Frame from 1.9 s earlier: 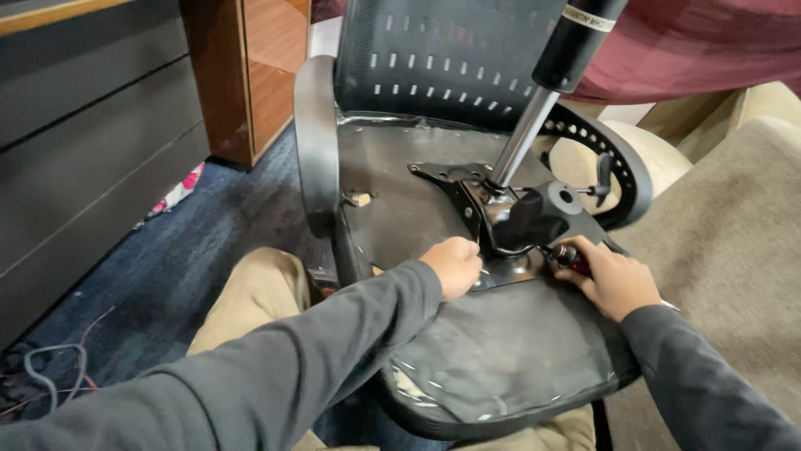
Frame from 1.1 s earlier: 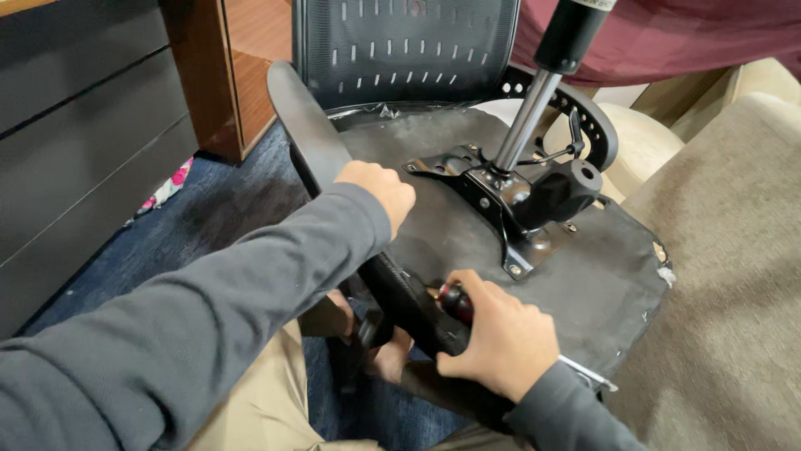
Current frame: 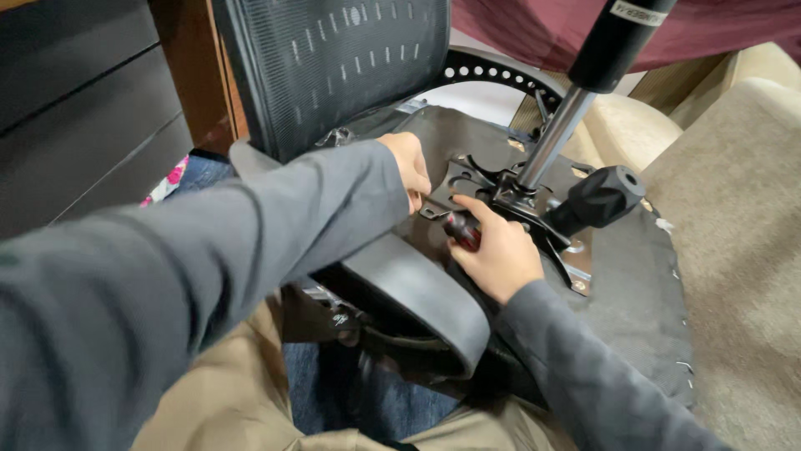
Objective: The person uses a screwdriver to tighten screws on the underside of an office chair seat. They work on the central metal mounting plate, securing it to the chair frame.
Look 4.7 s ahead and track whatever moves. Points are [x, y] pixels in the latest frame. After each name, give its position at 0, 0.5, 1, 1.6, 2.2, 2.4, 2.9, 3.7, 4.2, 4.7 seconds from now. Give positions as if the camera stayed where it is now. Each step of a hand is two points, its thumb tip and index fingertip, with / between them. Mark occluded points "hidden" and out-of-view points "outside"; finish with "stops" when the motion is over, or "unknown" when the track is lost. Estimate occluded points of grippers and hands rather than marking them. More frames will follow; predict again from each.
red and black screwdriver: [466, 232] [460, 219] [460, 223] [458, 221] [472, 227] [497, 215] [557, 197] [500, 175] [506, 170] [496, 163]
small brass screw: hidden hidden [410, 204] [429, 194] [430, 208] stops
left hand: [434, 193]/[431, 196] [402, 218]/[415, 202] [413, 224]/[421, 214] [429, 210]/[436, 203] [425, 221]/[433, 213] [414, 210]/[428, 182] [311, 273]/[318, 275] [413, 240]/[427, 214] stops
right hand: [454, 246]/[460, 202] [445, 219]/[461, 211] [448, 227]/[463, 208] [447, 232]/[461, 213] [456, 235]/[472, 221] [479, 226]/[494, 211] [576, 179]/[572, 178] [511, 161]/[518, 158] [506, 161]/[520, 152] [492, 164]/[508, 143]

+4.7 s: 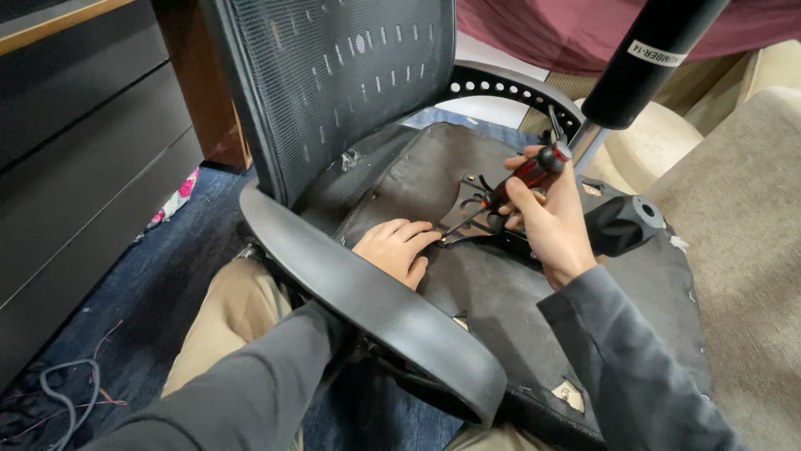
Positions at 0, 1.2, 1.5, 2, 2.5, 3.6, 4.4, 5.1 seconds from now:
red and black screwdriver: [513, 185] [514, 202] [515, 200] [507, 193] [514, 193] [644, 154] [641, 76] [585, 84]
left hand: [422, 261]/[436, 235] [419, 260]/[435, 229] [419, 259]/[438, 229] [422, 260]/[437, 232] [421, 262]/[432, 230] [420, 261]/[435, 213] [422, 268]/[436, 232] [421, 272]/[433, 239]
right hand: [510, 187]/[526, 164] [489, 208]/[512, 195] [496, 211]/[517, 186] [480, 203]/[498, 184] [485, 198]/[503, 187] [599, 146]/[690, 75] [588, 77]/[634, 49] [535, 82]/outside

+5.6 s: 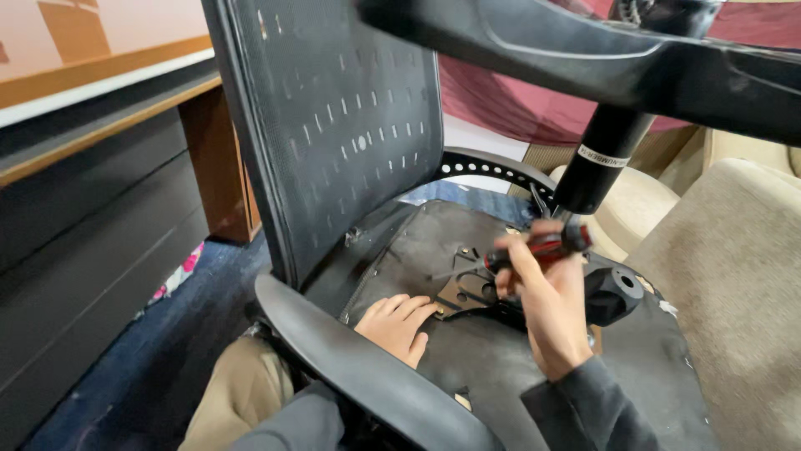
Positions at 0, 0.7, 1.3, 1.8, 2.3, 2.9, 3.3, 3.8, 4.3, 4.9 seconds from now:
red and black screwdriver: [526, 253] [512, 272] [505, 264] [494, 262] [502, 257] [490, 261] [500, 265] [505, 264] [498, 257] [505, 269]
right hand: [517, 246]/[531, 230] [507, 276]/[517, 265] [489, 272]/[502, 247] [473, 270]/[491, 257] [485, 254]/[497, 252] [479, 268]/[495, 247] [477, 271]/[492, 260] [481, 271]/[503, 252] [477, 272]/[499, 254] [479, 270]/[508, 258]

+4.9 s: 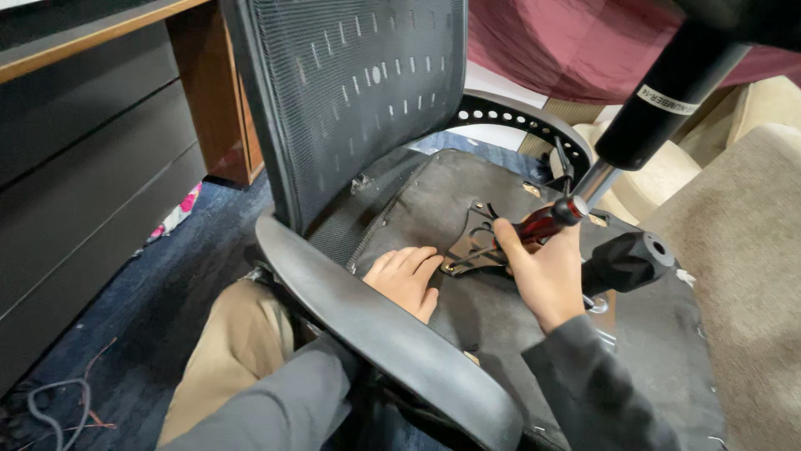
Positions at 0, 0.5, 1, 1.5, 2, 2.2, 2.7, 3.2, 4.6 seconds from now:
red and black screwdriver: [529, 228] [533, 223] [524, 210] [520, 216] [523, 232] [525, 228] [526, 218] [522, 226] [533, 227]
right hand: [501, 227]/[534, 217] [515, 231]/[530, 211] [506, 222]/[533, 197] [496, 220]/[520, 210] [492, 232]/[518, 227] [495, 230]/[524, 200] [502, 223]/[511, 204] [506, 233]/[518, 215] [511, 227]/[520, 219]

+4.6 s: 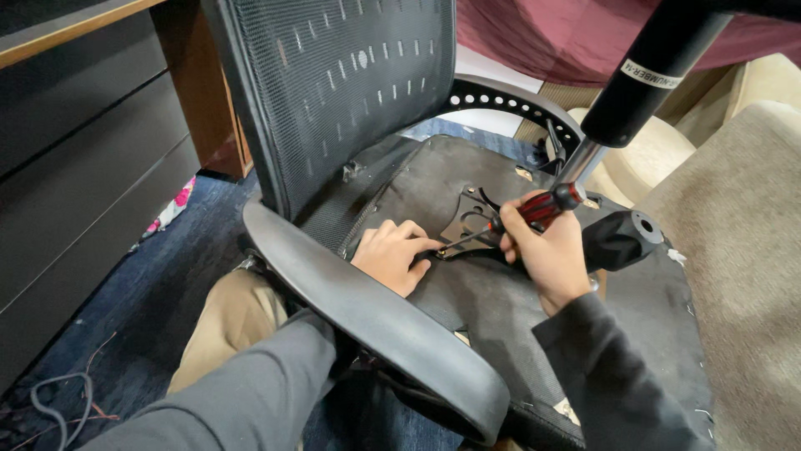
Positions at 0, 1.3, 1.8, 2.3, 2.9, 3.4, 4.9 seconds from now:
red and black screwdriver: [526, 212] [524, 202] [526, 202] [525, 199] [525, 200] [525, 194] [526, 207]
left hand: [426, 265]/[439, 246] [395, 247]/[440, 247] [383, 263]/[434, 249] [391, 263]/[441, 250] [411, 251]/[438, 245] [498, 223]/[502, 189] [392, 257]/[432, 254]
right hand: [504, 212]/[513, 204] [503, 211]/[516, 189] [502, 205]/[527, 188] [505, 206]/[526, 190] [498, 202]/[519, 199] [507, 189]/[509, 193] [500, 215]/[520, 201]

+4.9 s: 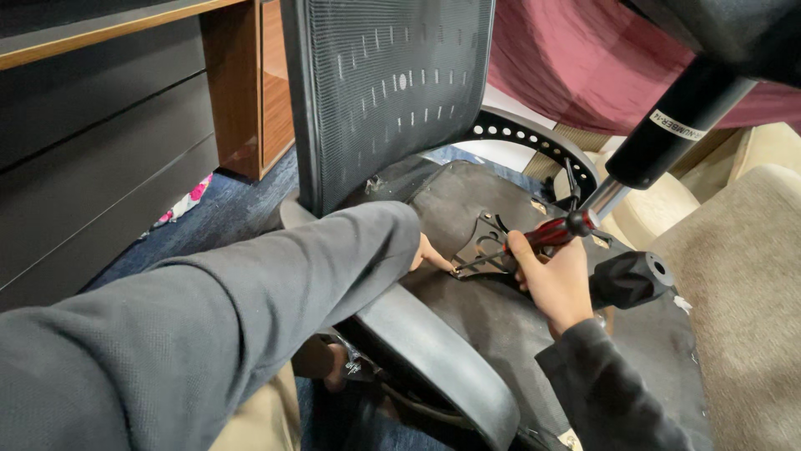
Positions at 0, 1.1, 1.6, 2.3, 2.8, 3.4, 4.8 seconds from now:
left hand: [403, 272]/[442, 273] [501, 256]/[509, 222] [503, 248]/[515, 230] [510, 252]/[528, 220] [508, 250]/[514, 210] [507, 266]/[511, 235] [508, 252]/[513, 213]
right hand: [516, 242]/[536, 231] [519, 226]/[532, 225] [517, 231]/[529, 216] [512, 234]/[520, 216] [518, 230]/[519, 216] [505, 244]/[516, 234] [515, 244]/[520, 225]

